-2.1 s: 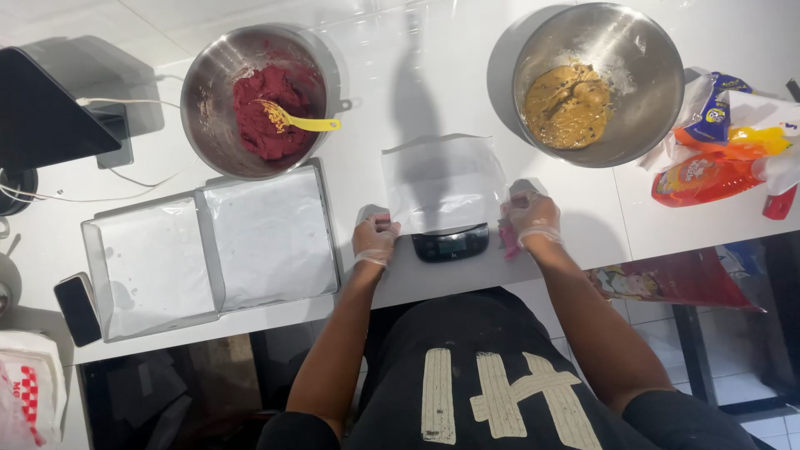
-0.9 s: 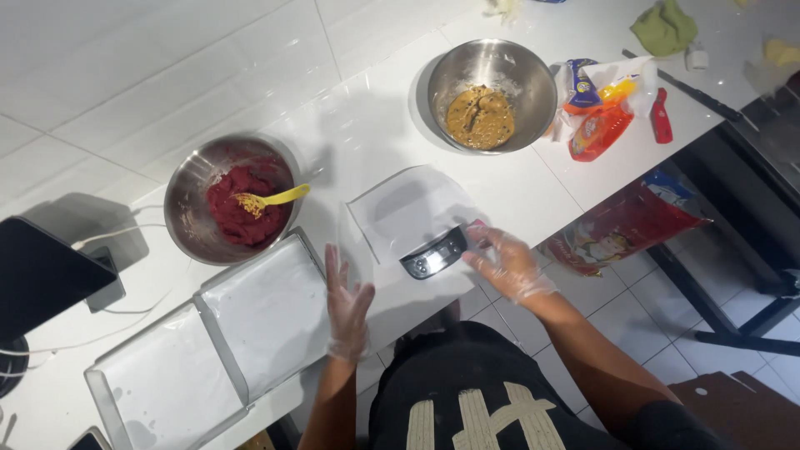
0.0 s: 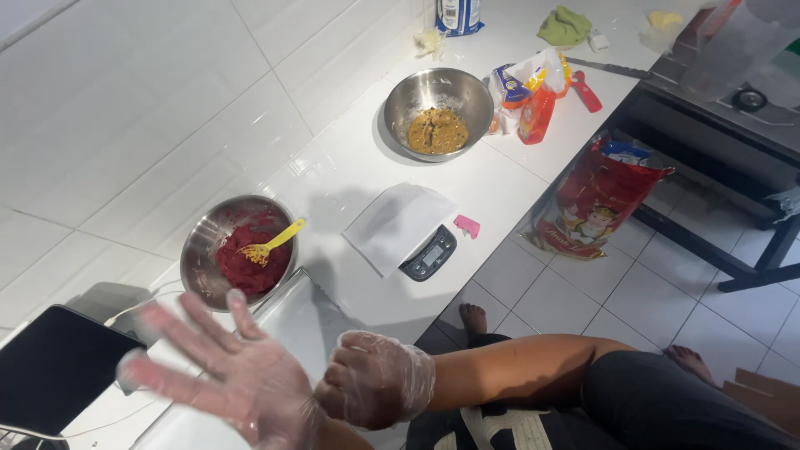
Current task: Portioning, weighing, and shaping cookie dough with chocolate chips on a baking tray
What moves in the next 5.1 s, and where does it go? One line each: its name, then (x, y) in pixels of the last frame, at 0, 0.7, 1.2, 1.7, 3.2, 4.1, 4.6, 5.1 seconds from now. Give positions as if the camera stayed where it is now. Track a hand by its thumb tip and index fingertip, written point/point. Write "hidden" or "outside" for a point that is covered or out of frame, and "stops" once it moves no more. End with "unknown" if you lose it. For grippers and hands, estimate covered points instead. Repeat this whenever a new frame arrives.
chocolate chip cookie dough ball: hidden hidden hidden (464, 84) hidden (410, 335) (388, 352) (359, 367)
right hand: (319, 389)/(335, 391) (443, 114)/(460, 108) (435, 132)/(442, 131) (468, 64)/(447, 68) (403, 383)/(373, 321) (426, 358)/(408, 330) (444, 282)/(442, 246) (471, 247)/(458, 236)

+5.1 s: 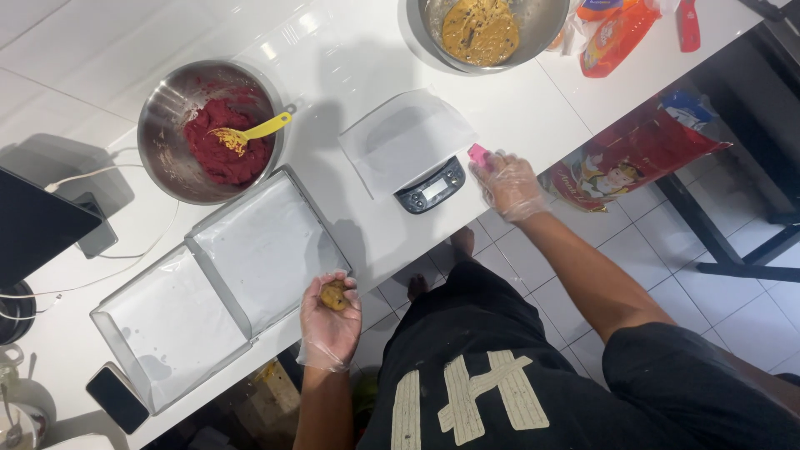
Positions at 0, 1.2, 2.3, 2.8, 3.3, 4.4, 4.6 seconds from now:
chocolate chip cookie dough ball: (334, 295) (412, 291) (374, 301) (441, 194) (423, 131) (489, 78) outside
small pink plastic cutter: (480, 156) (504, 121) stops
left hand: (317, 278)/(329, 282) (365, 284)/(396, 256) (366, 271)/(389, 264) (344, 227)/(393, 207) (279, 226)/(316, 199) (272, 252)/(308, 223) (274, 250)/(308, 220)
right hand: (484, 188)/(472, 171) (403, 317)/(405, 274) (373, 356)/(355, 302) (442, 156)/(434, 180) (422, 116)/(411, 113) (471, 83)/(476, 63) outside

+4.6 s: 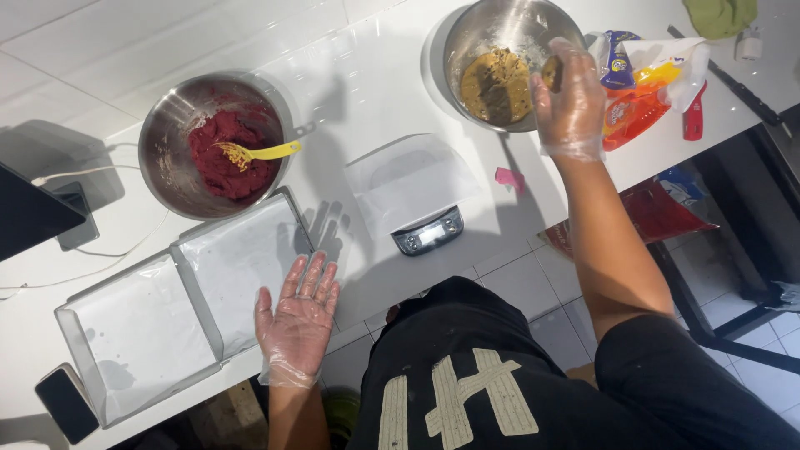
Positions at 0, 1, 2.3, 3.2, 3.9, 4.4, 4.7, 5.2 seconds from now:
chocolate chip cookie dough ball: (551, 72) hidden (542, 267) hidden (409, 191) (410, 177) stops
left hand: (264, 286)/(303, 258) (296, 249)/(326, 224) (235, 339)/(281, 312) (234, 311)/(274, 277) (243, 301)/(281, 266) (200, 328)/(243, 292) (198, 334)/(242, 301) (214, 338)/(256, 303)
right hand: (540, 74)/(552, 44) (510, 113)/(507, 99) (562, 264)/(525, 262) (532, 79)/(551, 79) (411, 200)/(404, 171) (577, 204)/(573, 198) (596, 270)/(586, 257) (566, 242)/(565, 239)

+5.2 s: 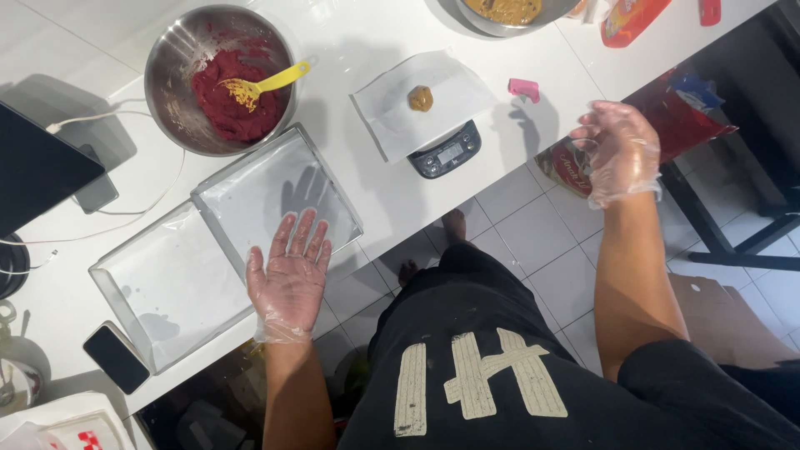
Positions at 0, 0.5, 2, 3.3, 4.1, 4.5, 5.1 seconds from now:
left hand: (255, 247)/(289, 217) (269, 206)/(290, 177) (232, 259)/(264, 221) (217, 238)/(253, 204) (275, 182)/(294, 154) (284, 177)/(304, 150) (227, 233)/(259, 199)
right hand: (597, 112)/(596, 108) outside (437, 100)/(435, 76) (580, 110)/(593, 97) (503, 3)/(508, 3) outside/(502, 1) (577, 63)/(574, 49)

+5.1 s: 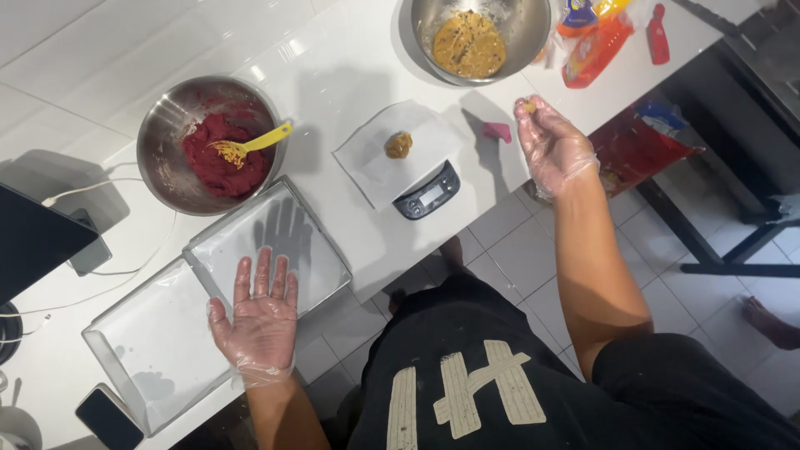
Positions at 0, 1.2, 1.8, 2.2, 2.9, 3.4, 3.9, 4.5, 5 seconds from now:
left hand: (214, 296)/(245, 258) (179, 344)/(212, 300) (177, 324)/(212, 281) (209, 280)/(246, 246) (225, 234)/(256, 203) (243, 224)/(262, 196) (250, 257)/(263, 225) (220, 266)/(243, 230) (182, 343)/(215, 297)
right hand: (536, 114)/(533, 101) (403, 144)/(399, 139) (516, 153)/(515, 142) (555, 197)/(560, 188) (560, 111)/(563, 101) (481, 35)/(481, 27) (489, 43)/(488, 44) (479, 52)/(475, 36) (405, 146)/(404, 140)

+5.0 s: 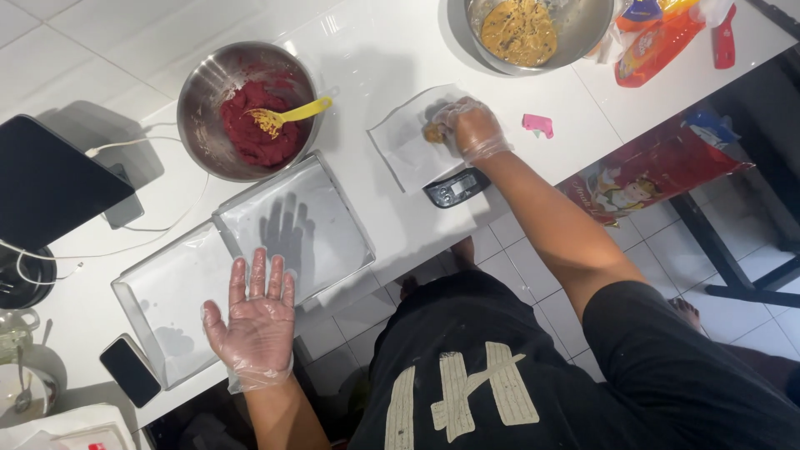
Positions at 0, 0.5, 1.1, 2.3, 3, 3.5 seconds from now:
left hand: (205, 302)/(240, 261) (184, 307)/(221, 266) (206, 280)/(245, 243) (202, 283)/(238, 245) (204, 280)/(242, 242) (204, 275)/(241, 239)
right hand: (440, 130)/(439, 124) (695, 136)/(720, 121) (593, 170)/(611, 172) (550, 162)/(603, 88) (563, 175)/(608, 120) (566, 173)/(607, 118)

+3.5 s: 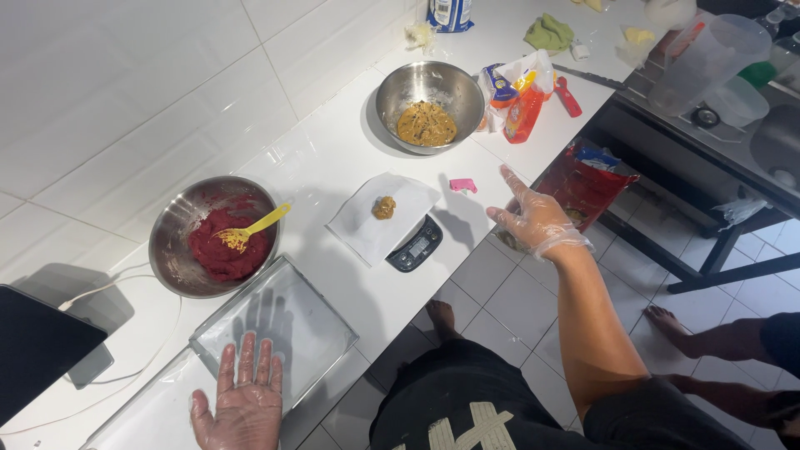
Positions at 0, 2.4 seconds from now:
right hand: (490, 210)/(504, 165) outside/(791, 214)

